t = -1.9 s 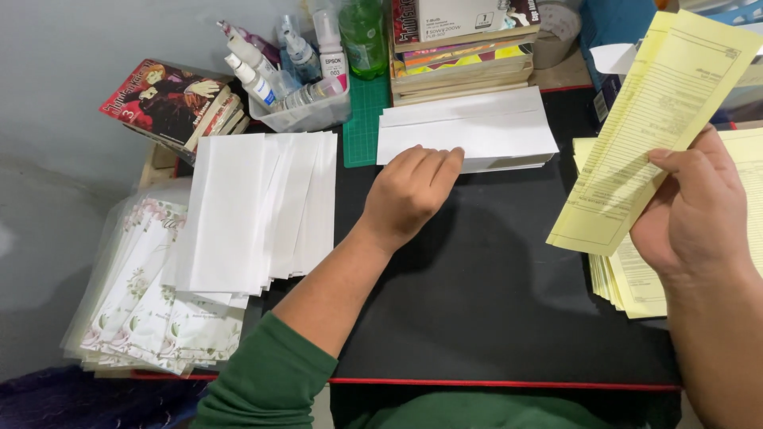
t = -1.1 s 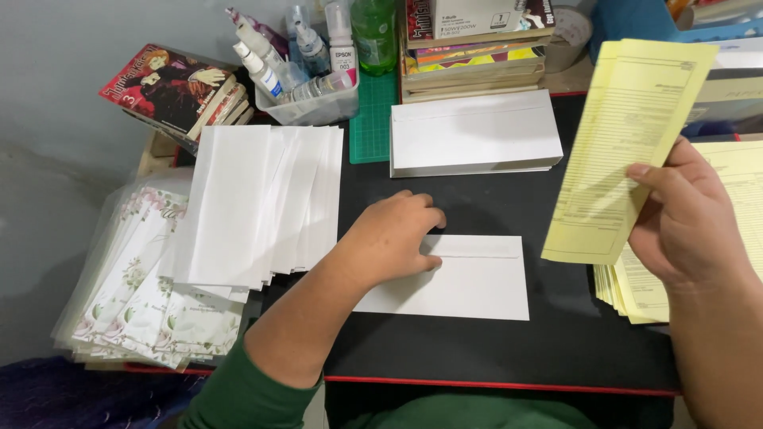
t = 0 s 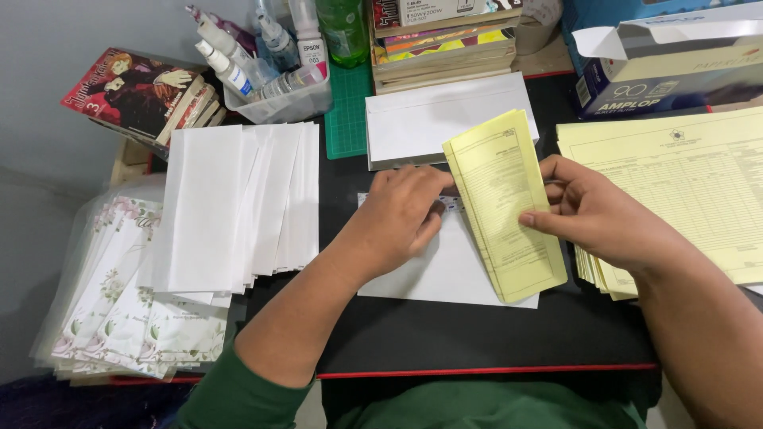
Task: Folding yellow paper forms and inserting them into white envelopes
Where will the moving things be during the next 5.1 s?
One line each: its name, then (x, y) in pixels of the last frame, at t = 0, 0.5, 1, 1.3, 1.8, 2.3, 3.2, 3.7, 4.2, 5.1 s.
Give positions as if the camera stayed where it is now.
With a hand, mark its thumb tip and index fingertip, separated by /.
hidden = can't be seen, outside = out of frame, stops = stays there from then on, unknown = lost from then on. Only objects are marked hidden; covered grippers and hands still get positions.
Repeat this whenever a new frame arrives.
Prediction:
folded yellow paper form: (505, 205) (517, 195) (516, 194) (517, 192) (563, 126) (552, 130) (529, 166) (531, 163) (611, 112) (540, 188)
white envelope: (447, 255) (461, 247) (461, 248) (462, 246) (462, 246) (465, 246) (485, 233) (489, 228) (495, 147) (449, 193)
left hand: (435, 213)/(453, 188) (454, 297)/(440, 235) (454, 296)/(444, 233) (453, 296)/(445, 233) (454, 296)/(449, 228) (449, 298)/(475, 221) (443, 237)/(511, 206) (447, 225)/(519, 203) (427, 210)/(389, 118) (435, 180)/(452, 152)
right hand: (524, 217)/(524, 197) (528, 198)/(534, 178) (525, 198)/(531, 177) (528, 196)/(534, 174) (574, 147)/(600, 125) (558, 170)/(574, 127) (545, 206)/(523, 179) (545, 207)/(520, 183) (581, 175)/(584, 114) (536, 214)/(516, 195)

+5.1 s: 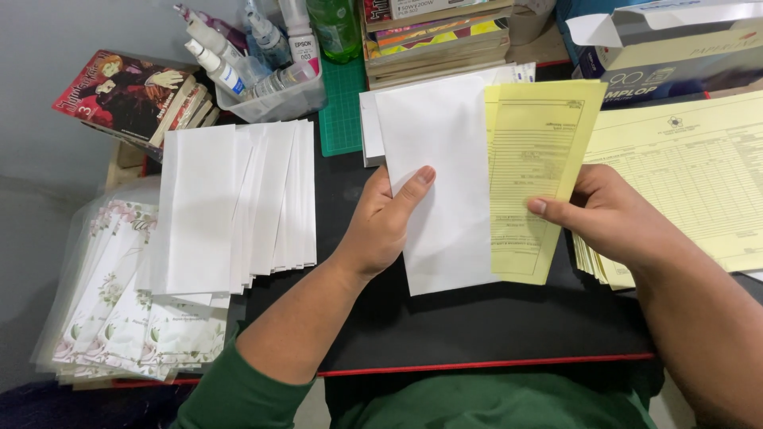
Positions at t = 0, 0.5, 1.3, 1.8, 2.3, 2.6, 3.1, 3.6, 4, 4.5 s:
folded yellow paper form: (536, 176) (557, 191) (553, 202) (551, 204) (550, 209) (547, 213) (542, 214) (538, 211) (534, 212) (527, 205)
white envelope: (444, 185) (463, 197) (462, 204) (471, 209) (477, 216) (477, 221) (462, 220) (453, 221) (460, 220) (463, 205)
left hand: (428, 171)/(445, 142) (452, 201)/(469, 188) (456, 203)/(470, 173) (462, 213)/(473, 190) (469, 219)/(482, 187) (476, 230)/(485, 173) (444, 187)/(450, 133) (427, 172)/(448, 142) (445, 184)/(461, 138) (442, 183)/(438, 150)
right hand: (533, 204)/(512, 184) (553, 170)/(539, 153) (546, 186)/(525, 165) (539, 180)/(523, 172) (536, 182)/(522, 180) (528, 191)/(519, 184) (529, 202)/(515, 179) (534, 183)/(517, 187) (521, 192)/(505, 183) (527, 202)/(503, 177)

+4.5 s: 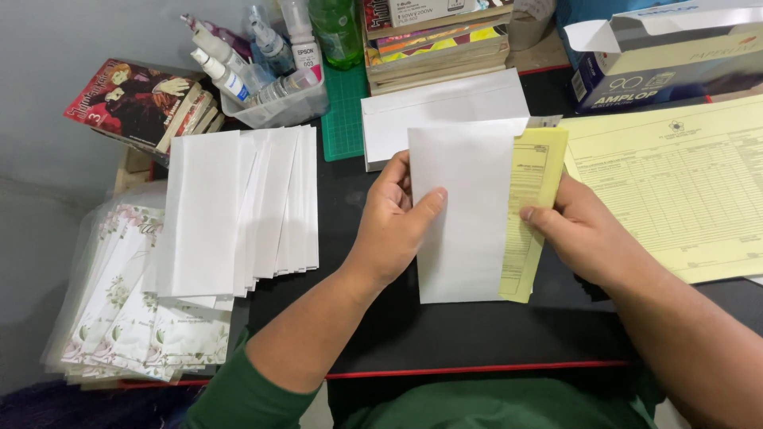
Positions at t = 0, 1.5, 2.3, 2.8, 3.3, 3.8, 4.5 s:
folded yellow paper form: (527, 212) (511, 203) hidden hidden hidden hidden hidden
white envelope: (463, 212) (461, 201) (465, 200) (457, 190) (470, 193) (485, 189) (450, 243)
left hand: (442, 190)/(438, 158) (457, 193)/(449, 152) (467, 198)/(449, 150) (446, 177)/(425, 137) (452, 186)/(415, 125) (411, 231)/(396, 203) (526, 232)/(553, 243)
right hand: (527, 208)/(503, 184) (515, 205)/(518, 154) (510, 218)/(515, 168) (543, 189)/(540, 199) (509, 216)/(512, 164) (543, 201)/(579, 164) (542, 239)/(531, 219)

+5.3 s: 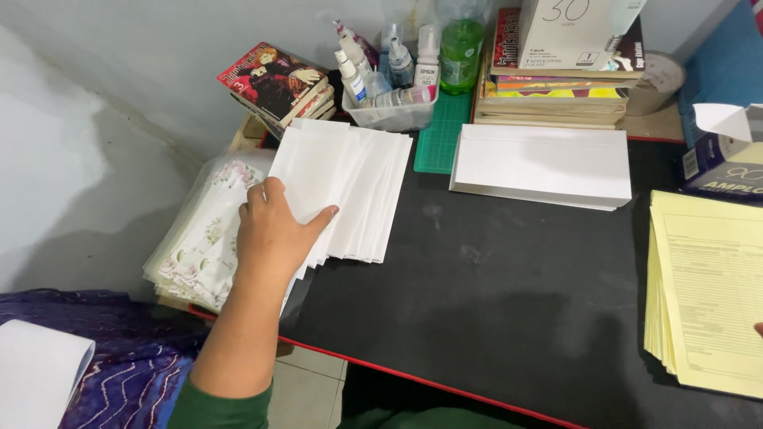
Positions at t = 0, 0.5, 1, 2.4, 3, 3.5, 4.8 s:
yellow printed form with crest: (721, 292) outside hidden (666, 287) (543, 135) (491, 135) (675, 241)
yellow form with lined table: hidden hidden hidden (645, 235) (630, 279) outside hidden
left hand: (333, 213)/(278, 192) (479, 279)/(476, 231) (515, 284)/(526, 256) (513, 256)/(527, 247) (417, 182)/(417, 174) (394, 199)/(386, 187) (497, 284)/(493, 218)

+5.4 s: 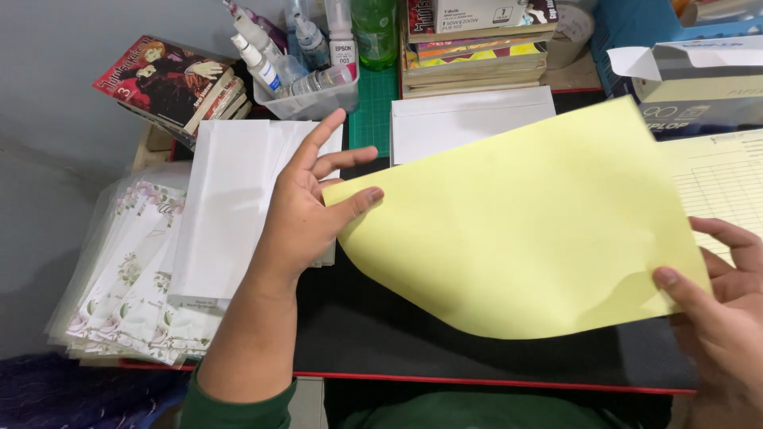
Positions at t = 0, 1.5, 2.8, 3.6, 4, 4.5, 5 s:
yellow printed form with crest: (519, 226) (453, 262) (445, 262) stops
left hand: (380, 193)/(341, 114) (449, 289)/(452, 244) (481, 300)/(471, 202) (482, 312)/(470, 204) (482, 314)/(471, 203) (480, 315)/(470, 202) (484, 316)/(473, 195)
right hand: (661, 274)/(692, 225) (524, 306)/(501, 260) (502, 313)/(487, 238) (501, 313)/(488, 232) (498, 270)/(512, 190) outside/(533, 363) (517, 289)/(526, 229)

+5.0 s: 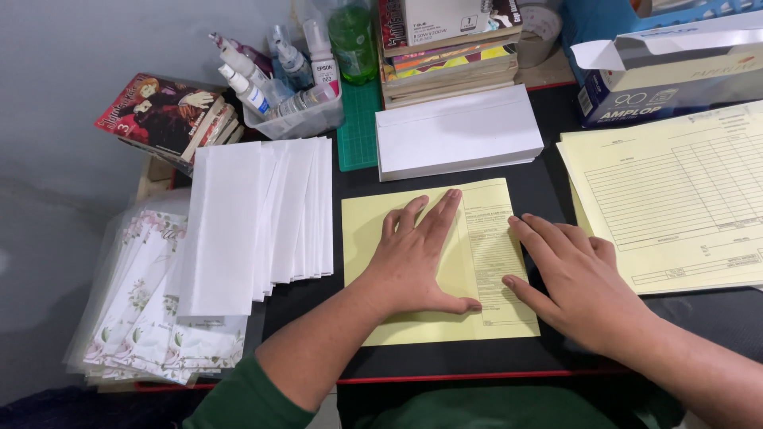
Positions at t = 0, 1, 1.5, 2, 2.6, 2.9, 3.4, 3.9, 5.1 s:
yellow printed form with crest: (439, 265) (500, 277) (484, 274) (479, 250) (497, 251) (487, 255) (466, 254) (456, 237) (466, 247)
left hand: (480, 311)/(458, 195) (257, 305)/(250, 170) (431, 264)/(425, 226) (453, 296)/(461, 233) (460, 307)/(449, 242) (457, 302)/(452, 229) (455, 286)/(458, 231) (444, 252)/(451, 212) (459, 252)/(459, 193)
right hand: (509, 281)/(513, 222) (601, 267)/(601, 254) (551, 254)/(546, 264) (551, 225)/(527, 234) (577, 219)/(550, 241) (559, 230)/(541, 243) (515, 274)/(488, 209) (500, 264)/(474, 212) (521, 274)/(481, 236)

